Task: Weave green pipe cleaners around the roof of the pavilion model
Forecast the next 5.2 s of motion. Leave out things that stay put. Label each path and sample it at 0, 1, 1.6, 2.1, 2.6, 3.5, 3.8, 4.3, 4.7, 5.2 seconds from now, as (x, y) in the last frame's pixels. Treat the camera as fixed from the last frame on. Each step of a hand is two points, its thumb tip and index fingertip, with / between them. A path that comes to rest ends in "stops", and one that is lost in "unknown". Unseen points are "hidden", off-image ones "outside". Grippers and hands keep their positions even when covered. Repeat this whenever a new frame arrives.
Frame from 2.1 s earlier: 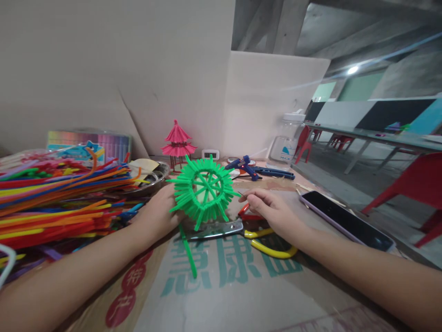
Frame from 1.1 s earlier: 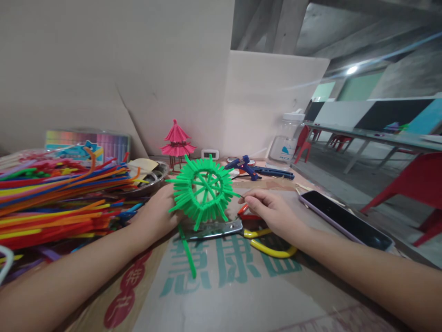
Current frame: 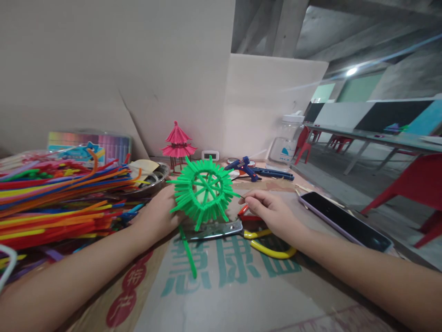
short thin brown stick: (242, 197) (243, 197) (242, 198) (237, 203) stops
right hand: (245, 198)/(240, 206) (246, 199)/(240, 206) (245, 200)/(239, 208) (237, 206)/(238, 213) (237, 208)/(236, 214) (236, 210)/(235, 215) stops

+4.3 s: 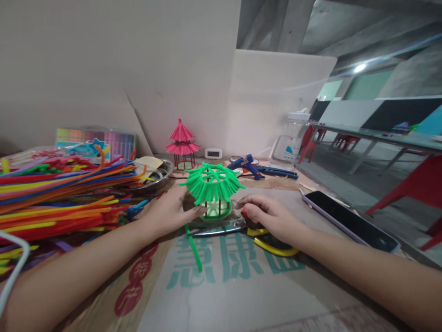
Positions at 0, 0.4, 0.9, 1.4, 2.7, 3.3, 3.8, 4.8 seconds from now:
green pipe-cleaner pavilion model: (213, 190) (208, 187) (208, 188) (211, 190) (208, 181) stops
left hand: (205, 207)/(197, 202) (198, 205)/(197, 201) (202, 202)/(201, 190) (203, 206)/(199, 205) (194, 202)/(198, 197) (195, 201)/(204, 192) stops

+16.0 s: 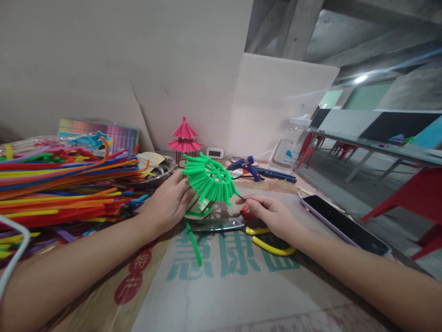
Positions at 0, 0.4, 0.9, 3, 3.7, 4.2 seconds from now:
short thin brown stick: (242, 197) (242, 198) (242, 199) (232, 207) stops
left hand: (193, 188)/(192, 196) (194, 189)/(193, 195) (193, 189)/(190, 199) (192, 198)/(194, 188) (192, 197)/(194, 186) (199, 200)/(195, 197)
right hand: (244, 201)/(234, 206) (244, 201)/(234, 207) (244, 201)/(234, 206) (235, 213)/(225, 211) (234, 215)/(226, 215) (234, 215)/(227, 216)

